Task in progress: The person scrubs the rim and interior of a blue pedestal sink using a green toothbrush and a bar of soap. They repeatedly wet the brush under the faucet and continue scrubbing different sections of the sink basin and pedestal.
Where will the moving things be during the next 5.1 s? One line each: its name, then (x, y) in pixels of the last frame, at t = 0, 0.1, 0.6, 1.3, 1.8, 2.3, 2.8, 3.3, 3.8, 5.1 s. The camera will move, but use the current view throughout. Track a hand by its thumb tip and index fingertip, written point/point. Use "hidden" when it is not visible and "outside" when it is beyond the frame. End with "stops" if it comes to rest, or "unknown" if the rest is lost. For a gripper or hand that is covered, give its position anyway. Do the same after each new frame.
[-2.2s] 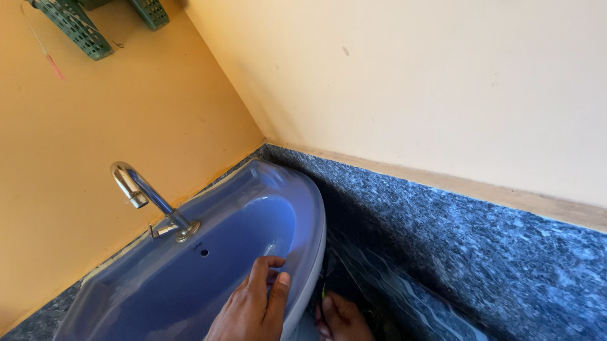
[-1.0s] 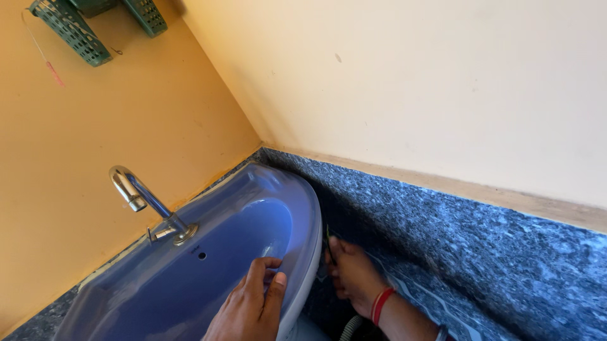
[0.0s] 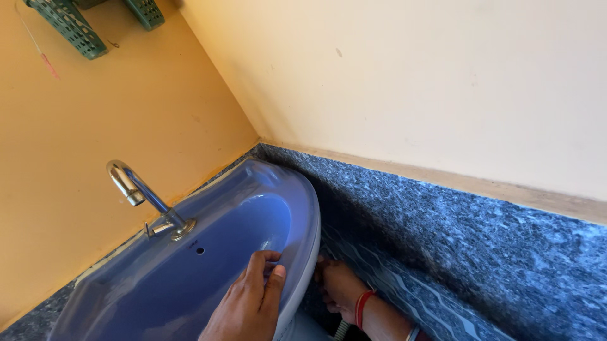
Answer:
black and green toothbrush: (322, 238) (322, 243) (317, 268) (321, 253) (318, 264) (307, 285) (312, 287) (305, 278) (301, 296) (288, 318)
left hand: (278, 264)/(275, 258) (278, 263)/(275, 256) (277, 263)/(273, 257) (274, 261)/(269, 252) (272, 258)/(268, 251) (274, 250)/(270, 246) (274, 257)/(269, 251) (276, 253)/(269, 249) (270, 256)/(267, 250) (271, 257)/(269, 249)
right hand: (320, 255)/(318, 279) (323, 246)/(320, 274) (323, 264)/(317, 288) (325, 259)/(317, 281) (321, 268)/(312, 292) (309, 290)/(300, 315) (313, 290)/(299, 318) (308, 285)/(291, 311) (305, 301)/(288, 326) (292, 322)/outside

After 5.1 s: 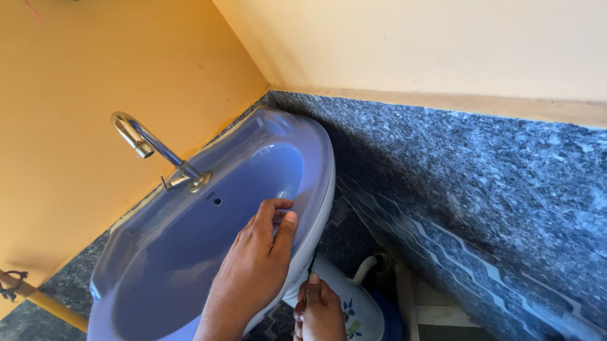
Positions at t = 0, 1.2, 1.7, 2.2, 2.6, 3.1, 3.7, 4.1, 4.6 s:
black and green toothbrush: (310, 271) (309, 266) (310, 274) (307, 282) (321, 252) (326, 249) (332, 238) (329, 241) (310, 270)
right hand: (314, 275)/(301, 298) (310, 269)/(294, 295) (312, 280)/(296, 302) (308, 285)/(297, 311) (321, 261)/(306, 285) (330, 254)/(316, 276) (335, 244)/(320, 267) (333, 245)/(320, 265) (315, 265)/(307, 288)

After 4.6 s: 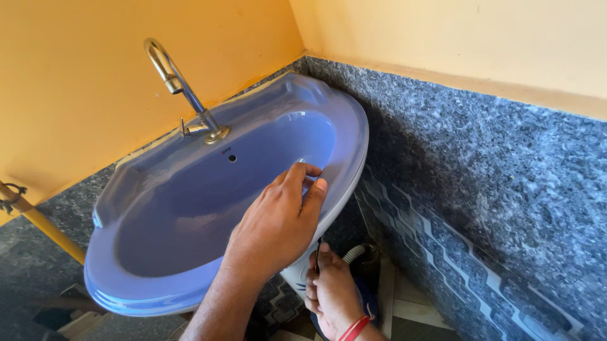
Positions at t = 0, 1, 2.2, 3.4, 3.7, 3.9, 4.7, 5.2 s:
black and green toothbrush: (318, 246) (350, 214) (360, 199) (363, 192) (371, 171) (368, 184) (347, 215) (360, 201)
left hand: (320, 181)/(311, 176) (318, 184)/(310, 176) (321, 185)/(313, 175) (344, 169)/(331, 155) (344, 172)/(330, 153) (341, 169)/(327, 154) stops
right hand: (324, 242)/(311, 263) (355, 222)/(336, 241) (366, 206)/(349, 225) (366, 194)/(356, 216) (375, 177)/(364, 204) (373, 193)/(364, 214) (350, 216)/(339, 238) (363, 207)/(347, 230)

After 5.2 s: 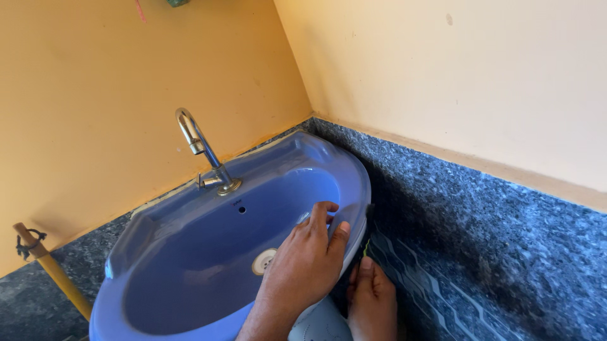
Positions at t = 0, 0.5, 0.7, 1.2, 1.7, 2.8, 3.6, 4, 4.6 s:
black and green toothbrush: (365, 252) (358, 269) (360, 268) (352, 280) (329, 299) (338, 300) (345, 298) (337, 299) (321, 306)
left hand: (343, 225)/(331, 211) (344, 224)/(333, 213) (344, 224)/(333, 214) (344, 223)/(333, 217) (344, 225)/(332, 217) (331, 231)/(325, 219) (281, 252)/(269, 239) stops
right hand: (368, 259)/(352, 281) (361, 275)/(344, 298) (360, 276)/(345, 297) (354, 285)/(334, 305) (336, 300)/(323, 318) (339, 301)/(324, 323) (345, 307)/(327, 326) (342, 300)/(320, 325) (328, 306)/(309, 324)

